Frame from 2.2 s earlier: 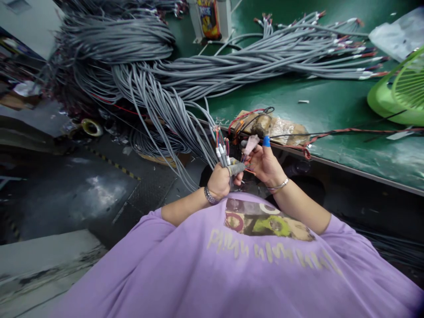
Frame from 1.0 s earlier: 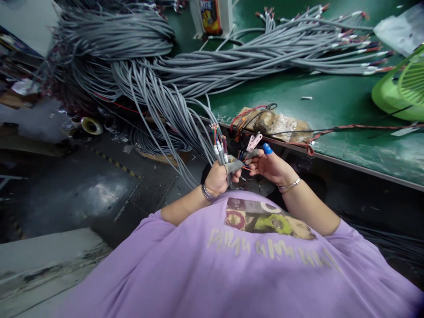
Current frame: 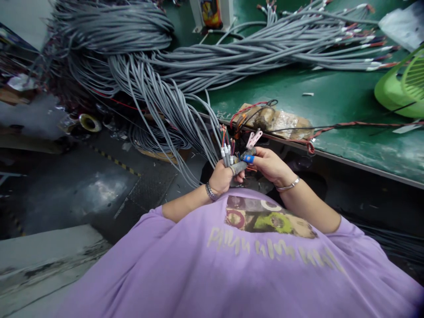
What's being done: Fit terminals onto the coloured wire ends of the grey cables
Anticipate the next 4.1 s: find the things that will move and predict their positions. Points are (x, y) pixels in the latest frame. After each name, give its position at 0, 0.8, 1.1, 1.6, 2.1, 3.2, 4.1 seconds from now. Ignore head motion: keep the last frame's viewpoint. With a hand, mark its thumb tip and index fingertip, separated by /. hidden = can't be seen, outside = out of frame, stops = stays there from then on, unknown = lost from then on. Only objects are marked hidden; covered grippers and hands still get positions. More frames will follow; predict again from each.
bunch of grey cables with coloured wire ends: (228, 159) (226, 150) (229, 150) (225, 155) stops
left hand: (250, 161)/(242, 170) (250, 153)/(241, 159) (252, 155)/(242, 160) (251, 159)/(242, 165) (250, 152)/(241, 159) (247, 148)/(242, 157) (246, 153)/(241, 161)
right hand: (244, 159)/(247, 158) (260, 127)/(250, 140) (260, 128)/(248, 137) (266, 125)/(250, 140) (264, 121)/(251, 137) (265, 126)/(246, 136) (267, 125)/(252, 139)

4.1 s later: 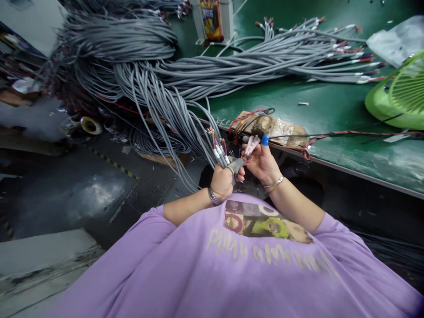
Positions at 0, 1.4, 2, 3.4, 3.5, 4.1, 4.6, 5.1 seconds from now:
left hand: (244, 159)/(239, 167) (244, 163)/(239, 169) (245, 167)/(243, 175) (249, 166)/(241, 173) (250, 167)/(242, 174) (247, 170)/(240, 176) (245, 167)/(240, 175) (243, 164)/(238, 171)
right hand: (264, 132)/(250, 145) (247, 170)/(242, 165) (239, 161)/(243, 165) (245, 161)/(248, 161) (244, 163)/(248, 161) (254, 151)/(255, 155) (242, 164)/(245, 164) (242, 165)/(246, 165)

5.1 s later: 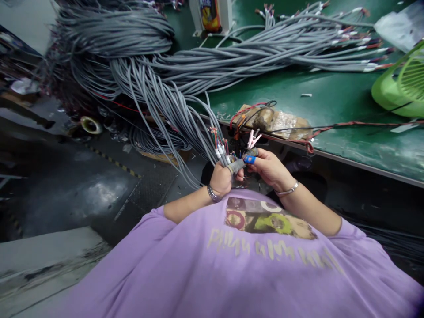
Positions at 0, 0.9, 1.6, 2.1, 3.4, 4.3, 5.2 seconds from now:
bunch of grey cables with coloured wire ends: (223, 159) (228, 148) (226, 153) (226, 151) (225, 152) (223, 154) (227, 153)
left hand: (245, 159)/(240, 166) (247, 153)/(242, 157) (249, 159)/(243, 164) (249, 153)/(244, 160) (250, 152)/(245, 158) (246, 153)/(241, 159) (250, 150)/(246, 159)
right hand: (244, 159)/(248, 159) (263, 124)/(250, 139) (265, 124)/(249, 140) (259, 125)/(249, 137) (262, 124)/(243, 135) (257, 132)/(249, 137) unknown

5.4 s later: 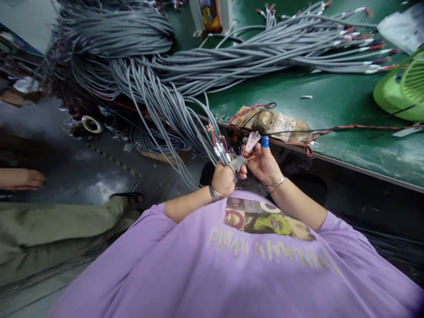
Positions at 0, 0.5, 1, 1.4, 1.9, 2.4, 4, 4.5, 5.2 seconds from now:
bunch of grey cables with coloured wire ends: (223, 156) (232, 163) (228, 162) (219, 158) (226, 155) (226, 155) (225, 157) (223, 158) (224, 164)
left hand: (246, 155)/(242, 162) (254, 171)/(248, 176) (250, 166)/(245, 171) (243, 157)/(240, 163) (250, 156)/(247, 163) (251, 156)/(247, 163) (248, 156)/(244, 164) (245, 161)/(247, 162) (245, 165)/(244, 174)
right hand: (268, 133)/(249, 144) (242, 162)/(245, 164) (243, 161)/(247, 163) (254, 150)/(256, 156) (264, 130)/(249, 145) (265, 125)/(247, 141) unknown

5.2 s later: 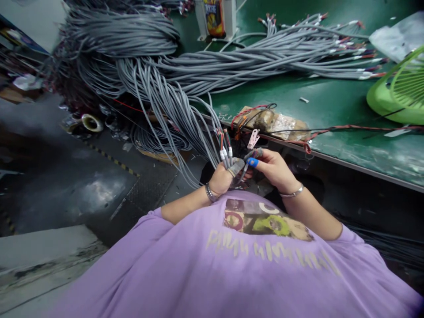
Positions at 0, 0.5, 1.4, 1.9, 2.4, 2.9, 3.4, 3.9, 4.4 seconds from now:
bunch of grey cables with coloured wire ends: (227, 160) (236, 161) (228, 157) (224, 155) (220, 155) (228, 158) (222, 156) (224, 157) (224, 153)
left hand: (247, 161)/(246, 170) (256, 167)/(246, 174) (249, 158)/(244, 169) (246, 155)/(242, 164) (242, 154)/(239, 164) (248, 159)/(243, 170) (243, 155)/(240, 164) (245, 157)/(240, 167) (244, 159)/(237, 165)
right hand: (248, 160)/(250, 160) (244, 158)/(249, 159) (245, 153)/(248, 157) (246, 153)/(251, 159) (248, 155)/(251, 159) (243, 155)/(247, 158) (245, 155)/(251, 160) (241, 154)/(247, 158) (262, 136)/(255, 149)

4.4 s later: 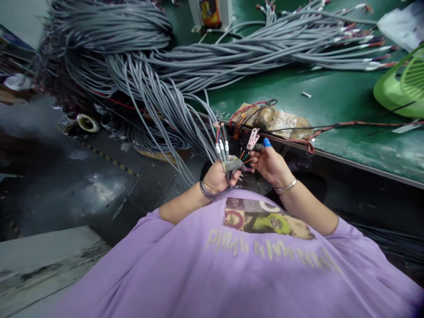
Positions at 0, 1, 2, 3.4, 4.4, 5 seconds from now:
bunch of grey cables with coloured wire ends: (223, 155) (232, 150) (225, 154) (223, 154) (219, 155) (223, 153)
left hand: (243, 161)/(237, 167) (248, 157)/(243, 163) (246, 160)/(240, 167) (246, 155)/(239, 162) (243, 156)/(238, 162) (247, 151)/(241, 159)
right hand: (262, 136)/(254, 148) (263, 122)/(249, 137) (258, 134)/(250, 142) (259, 128)/(250, 138) (269, 123)/(250, 139) (264, 126)/(250, 140)

